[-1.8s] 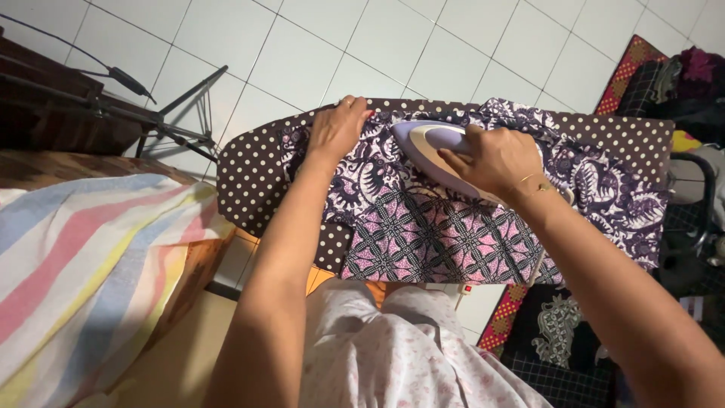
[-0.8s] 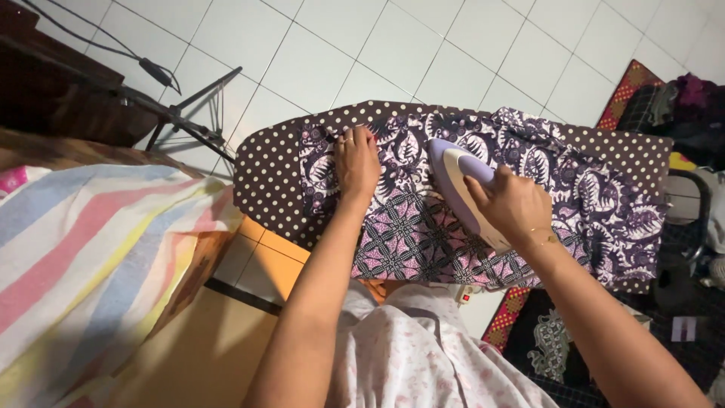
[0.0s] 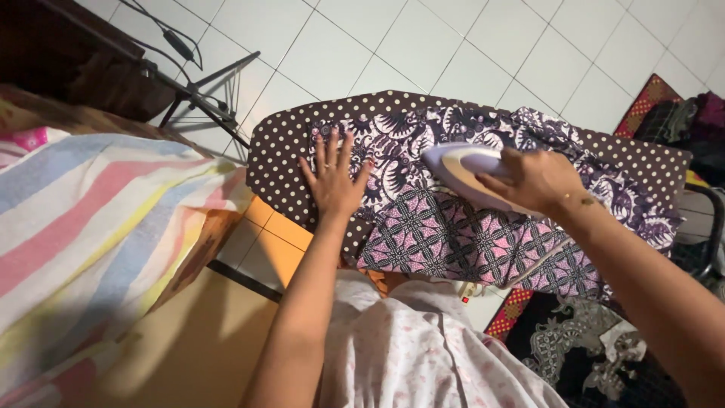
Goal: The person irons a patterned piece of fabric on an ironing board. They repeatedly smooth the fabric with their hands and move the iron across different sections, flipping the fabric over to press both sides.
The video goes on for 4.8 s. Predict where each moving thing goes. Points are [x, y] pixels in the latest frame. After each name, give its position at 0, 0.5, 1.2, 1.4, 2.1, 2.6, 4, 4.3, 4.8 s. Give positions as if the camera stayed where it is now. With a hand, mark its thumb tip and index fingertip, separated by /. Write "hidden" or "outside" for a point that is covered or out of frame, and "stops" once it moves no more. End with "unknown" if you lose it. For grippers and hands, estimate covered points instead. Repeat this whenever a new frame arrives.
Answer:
purple and white iron: [485, 177] [459, 180] [433, 188] [427, 194] [405, 204] [387, 184] [365, 192] [419, 226] [615, 272]
left hand: [371, 163]/[347, 132] [378, 118]/[374, 110] [358, 130]/[363, 129] [361, 129]/[362, 130] [361, 129]/[355, 123] [330, 180]/[309, 189] [308, 174]/[301, 185] [301, 177]/[294, 185] [445, 214]/[435, 181]
right hand: [479, 179]/[497, 166] [456, 177]/[483, 174] [432, 180]/[447, 200] [422, 189]/[438, 207] [405, 205]/[424, 219] [392, 169]/[408, 183] [352, 173]/[369, 181] [390, 217]/[411, 220] [569, 249]/[584, 260]

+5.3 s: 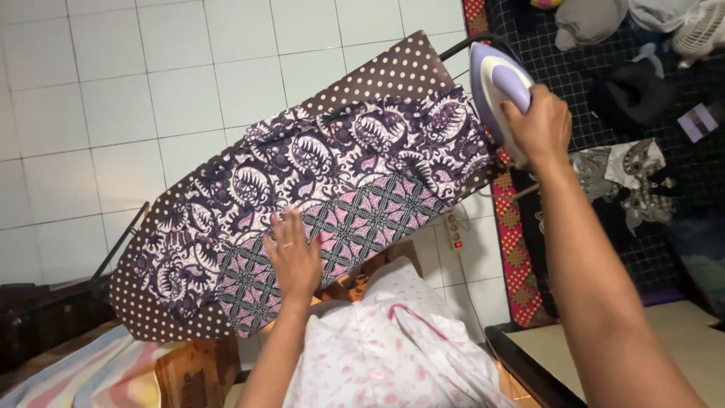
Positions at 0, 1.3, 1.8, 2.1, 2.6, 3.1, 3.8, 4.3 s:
purple and white iron: [503, 100] [473, 129] stops
purple and pink patterned batik garment: [317, 204] [320, 203] [327, 155] [311, 172] [310, 190] [315, 192] [309, 186] [305, 191]
left hand: [318, 234]/[296, 209] [215, 197]/[206, 167] [119, 143]/[110, 133] unknown
right hand: [504, 103]/[525, 96] [405, 131]/[414, 116] unknown

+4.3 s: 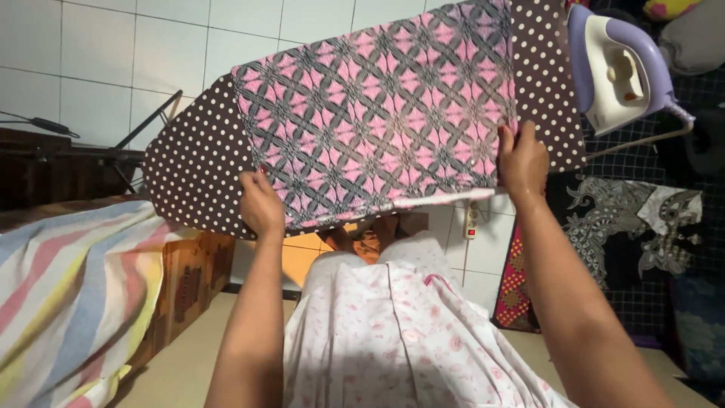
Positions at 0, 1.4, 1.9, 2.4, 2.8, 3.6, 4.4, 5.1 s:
purple and white iron: [620, 70] [620, 70] [620, 70] [620, 70] [620, 70] [620, 70] [605, 72] [477, 102]
left hand: [261, 173]/[257, 178] [392, 184]/[387, 166] [392, 184]/[390, 178] [380, 190]/[395, 180] [378, 198]/[396, 180] [402, 199]/[418, 180] [398, 198]/[419, 180] [401, 198]/[424, 182]
right hand: [502, 128]/[517, 137] [449, 179]/[453, 163] [449, 169]/[453, 158] [461, 177]/[460, 170] [477, 187]/[475, 173] [497, 187]/[497, 179] [614, 61]/[648, 51] [470, 86]/[500, 68]

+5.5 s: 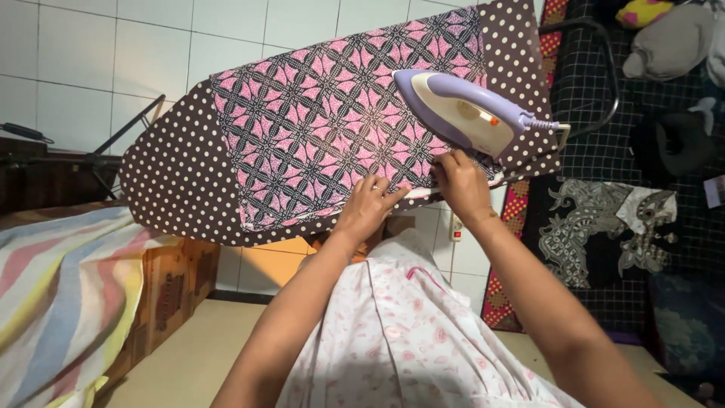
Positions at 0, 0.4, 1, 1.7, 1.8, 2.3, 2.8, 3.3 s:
purple and white iron: [462, 111] [462, 111] [457, 105] [452, 162] stops
left hand: [389, 207]/[408, 189] [388, 208]/[407, 189] [380, 198]/[396, 176] [376, 204]/[387, 191] [376, 204]/[387, 191] [359, 201]/[354, 185] [362, 194]/[367, 179] [356, 202]/[364, 187]
right hand: [434, 168]/[438, 162] [463, 223]/[465, 217] [434, 76]/[466, 87] [425, 162]/[455, 158] [426, 163]/[457, 162] [427, 176]/[455, 169] [427, 178]/[458, 170] [428, 166]/[460, 163]

